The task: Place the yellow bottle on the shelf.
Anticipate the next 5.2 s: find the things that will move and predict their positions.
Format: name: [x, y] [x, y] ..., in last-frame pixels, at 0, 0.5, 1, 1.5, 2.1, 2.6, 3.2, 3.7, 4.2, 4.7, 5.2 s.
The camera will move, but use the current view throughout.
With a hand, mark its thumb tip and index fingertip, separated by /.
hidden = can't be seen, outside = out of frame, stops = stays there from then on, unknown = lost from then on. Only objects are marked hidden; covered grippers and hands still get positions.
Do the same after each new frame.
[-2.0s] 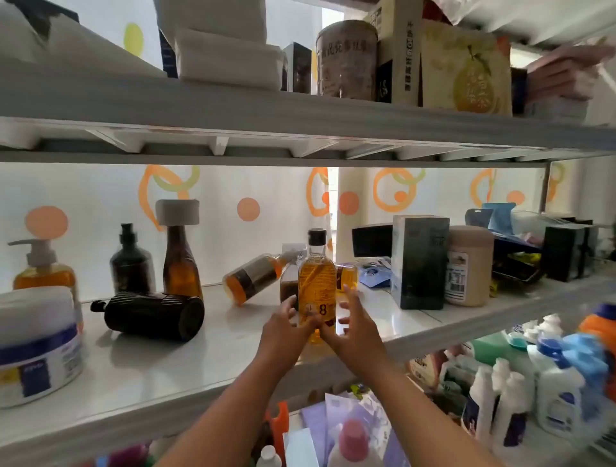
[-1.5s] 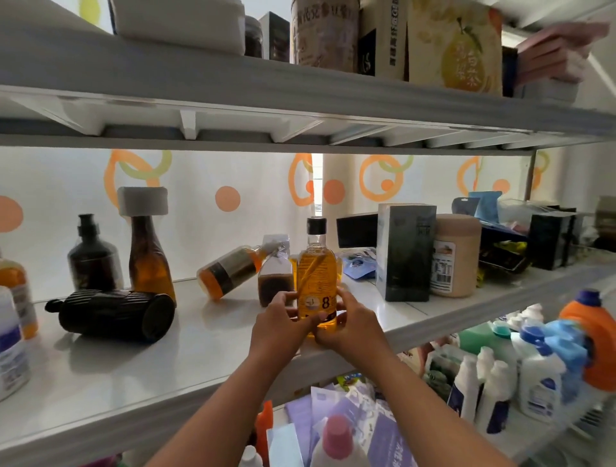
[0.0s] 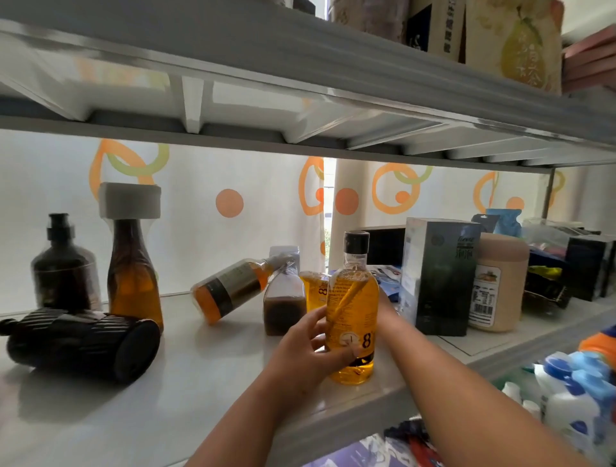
yellow bottle with black cap: [316, 291] [381, 310] [391, 313] [389, 318] [388, 319] [392, 320] [401, 330] [412, 335] stops
square brown bottle with foam-wrapped top: [284, 299] [284, 299] [284, 299] [284, 299] [299, 306] [297, 310] [295, 319] stops
left hand: [364, 350]/[340, 301] [367, 362]/[344, 310] [365, 363]/[344, 313] [359, 366]/[345, 310] [302, 317]/[279, 284] [305, 318]/[274, 287] [418, 391]/[417, 378] [427, 372]/[409, 334] [369, 359]/[321, 321] [385, 371]/[345, 336] [382, 373]/[337, 318]
right hand: [347, 284]/[344, 291] [365, 315]/[380, 292] [376, 322]/[394, 291] [375, 322]/[394, 292] [374, 324]/[392, 295] [385, 323]/[403, 296] [387, 342]/[412, 307] [400, 341]/[426, 308] [396, 349]/[428, 304] [401, 345]/[435, 303] [401, 343]/[445, 304]

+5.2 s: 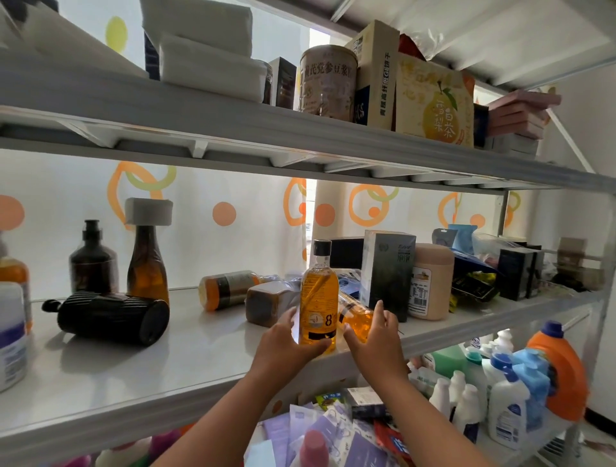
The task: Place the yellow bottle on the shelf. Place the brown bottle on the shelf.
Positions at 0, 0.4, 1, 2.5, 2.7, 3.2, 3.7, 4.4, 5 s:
square brown bottle with foam-wrapped top: [271, 302] [271, 302] [257, 301] [259, 306] [257, 307] [254, 303] [233, 305] [210, 305] [201, 306]
left hand: [329, 336]/[302, 301] [255, 291]/[253, 289] [248, 291]/[256, 288] [231, 316]/[241, 304] [231, 317]/[241, 305] [227, 327]/[231, 313] [214, 337]/[223, 332] [207, 329]/[216, 317] [204, 319]/[207, 296]
right hand: [347, 319]/[381, 293] [274, 322]/[274, 307] [238, 319]/[265, 279] [233, 336]/[248, 302] [239, 330]/[248, 302] [234, 334]/[240, 311] [214, 340]/[244, 311] [202, 335]/[238, 303] [195, 325]/[219, 297]

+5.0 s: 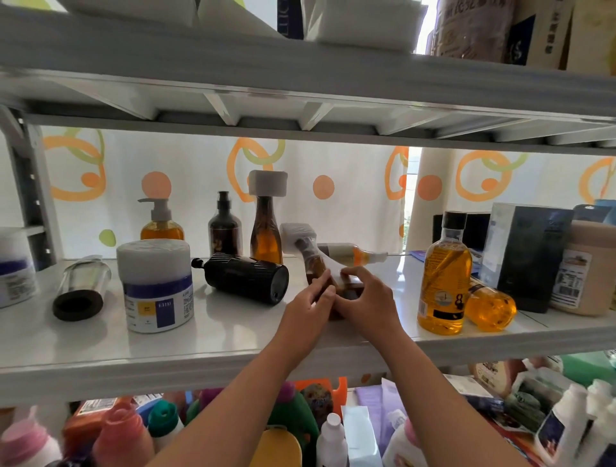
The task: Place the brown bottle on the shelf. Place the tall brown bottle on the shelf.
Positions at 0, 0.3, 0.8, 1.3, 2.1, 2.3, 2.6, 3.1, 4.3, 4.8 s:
square brown bottle with foam-wrapped top: [324, 272] [324, 272] [337, 270] [348, 278] [357, 296] [358, 300] [359, 297] [355, 297] [374, 304] [374, 304]
tall brown bottle with foam-wrapped top: [267, 227] [267, 227] [267, 227] [267, 227] [267, 227] [267, 227] [267, 227] [267, 227] [265, 224] [285, 229]
left hand: [331, 284]/[330, 263] [333, 287]/[328, 264] [334, 283]/[336, 263] [350, 285]/[347, 267] [362, 304]/[353, 275] [358, 307]/[350, 279] [357, 301]/[350, 277] [354, 305]/[346, 282] unknown
right hand: [322, 290]/[340, 265] [321, 289]/[338, 266] [326, 288]/[346, 266] [342, 289]/[358, 267] [357, 306]/[374, 275] [353, 315]/[378, 274] [349, 313]/[378, 274] [349, 314]/[375, 276] [256, 232]/[281, 227] [283, 236]/[291, 234]

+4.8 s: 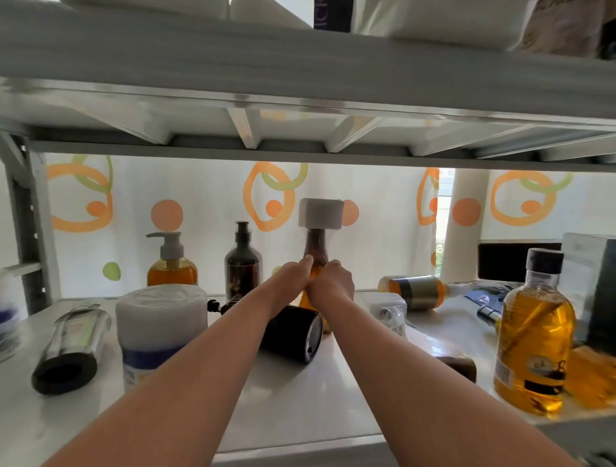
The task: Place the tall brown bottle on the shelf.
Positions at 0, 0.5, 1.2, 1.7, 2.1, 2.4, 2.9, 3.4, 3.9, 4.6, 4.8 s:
tall brown bottle with foam-wrapped top: [316, 266] [348, 280] [353, 306] [353, 317] [344, 315] [355, 315] [341, 317] [345, 317] [354, 316] [359, 320] [360, 323]
left hand: [310, 255]/[313, 270] [345, 261]/[342, 279] [333, 283]/[342, 314] [331, 331]/[354, 351] [312, 334]/[330, 352] [324, 354]/[332, 373] [317, 340]/[343, 362] [289, 353]/[321, 369] [304, 361]/[337, 372] [310, 363]/[337, 365] [307, 364]/[338, 372]
right hand: [315, 276]/[323, 272] [346, 283]/[355, 277] [336, 314]/[356, 304] [336, 339]/[367, 320] [332, 346]/[352, 320] [354, 350]/[372, 309] [338, 362]/[338, 326] [364, 345]/[350, 318] [368, 349]/[361, 317] [370, 356]/[371, 314] [368, 360]/[380, 302]

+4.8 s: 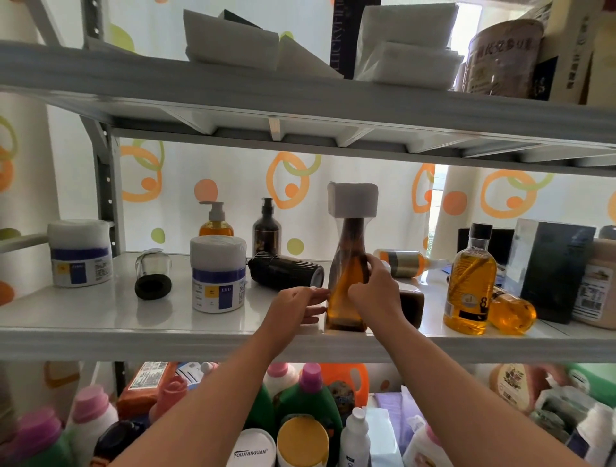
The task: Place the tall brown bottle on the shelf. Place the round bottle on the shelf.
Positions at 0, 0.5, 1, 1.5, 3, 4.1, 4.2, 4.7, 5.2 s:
round amber pump bottle with label: [400, 264] [400, 264] [400, 264] [390, 254] [392, 241] [423, 291] [423, 305] [347, 335] [247, 326]
left hand: [312, 285]/[332, 291] [308, 281]/[326, 286] [307, 238]/[325, 236] [350, 263]/[354, 249] [357, 278]/[355, 259] [390, 270]/[421, 288] [390, 274]/[413, 284] [316, 307]/[347, 316] [231, 307]/[248, 300]
right hand: [351, 284]/[363, 252] [354, 275]/[369, 246] [400, 244]/[398, 236] [387, 266]/[382, 252] [400, 257]/[388, 224] [426, 318]/[423, 272] [424, 327]/[416, 286] [330, 358]/[330, 323] [242, 374]/[239, 322]

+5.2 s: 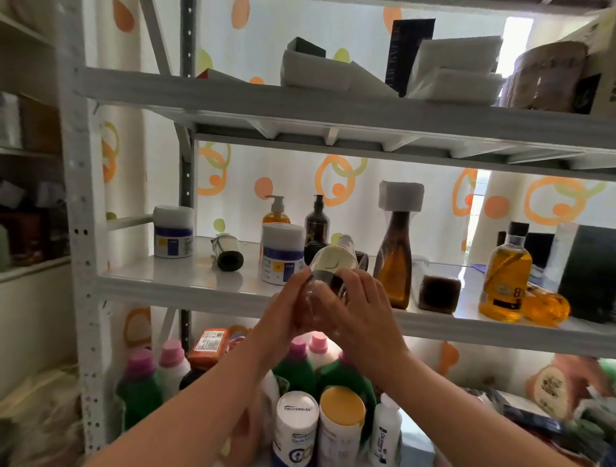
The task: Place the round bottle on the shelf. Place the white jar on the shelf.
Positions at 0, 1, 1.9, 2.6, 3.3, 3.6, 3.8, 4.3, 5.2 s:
round amber pump bottle with label: [328, 276] [340, 271] [330, 272] [327, 271] [326, 271] [332, 272] [336, 273] [329, 270] [329, 270]
left hand: [311, 267]/[317, 268] [347, 267]/[327, 264] [332, 278]/[315, 254] [322, 279]/[312, 256] [313, 278]/[313, 252] [321, 277]/[321, 253] [327, 275]/[325, 253] [262, 249]/[266, 246] [180, 239]/[140, 241]
right hand: [312, 321]/[318, 277] [321, 289]/[355, 267] [314, 287]/[345, 258] [332, 285]/[343, 261] [326, 283]/[341, 269] [330, 288]/[344, 270] [335, 291]/[349, 269] [268, 264]/[288, 229] [265, 261]/[305, 240]

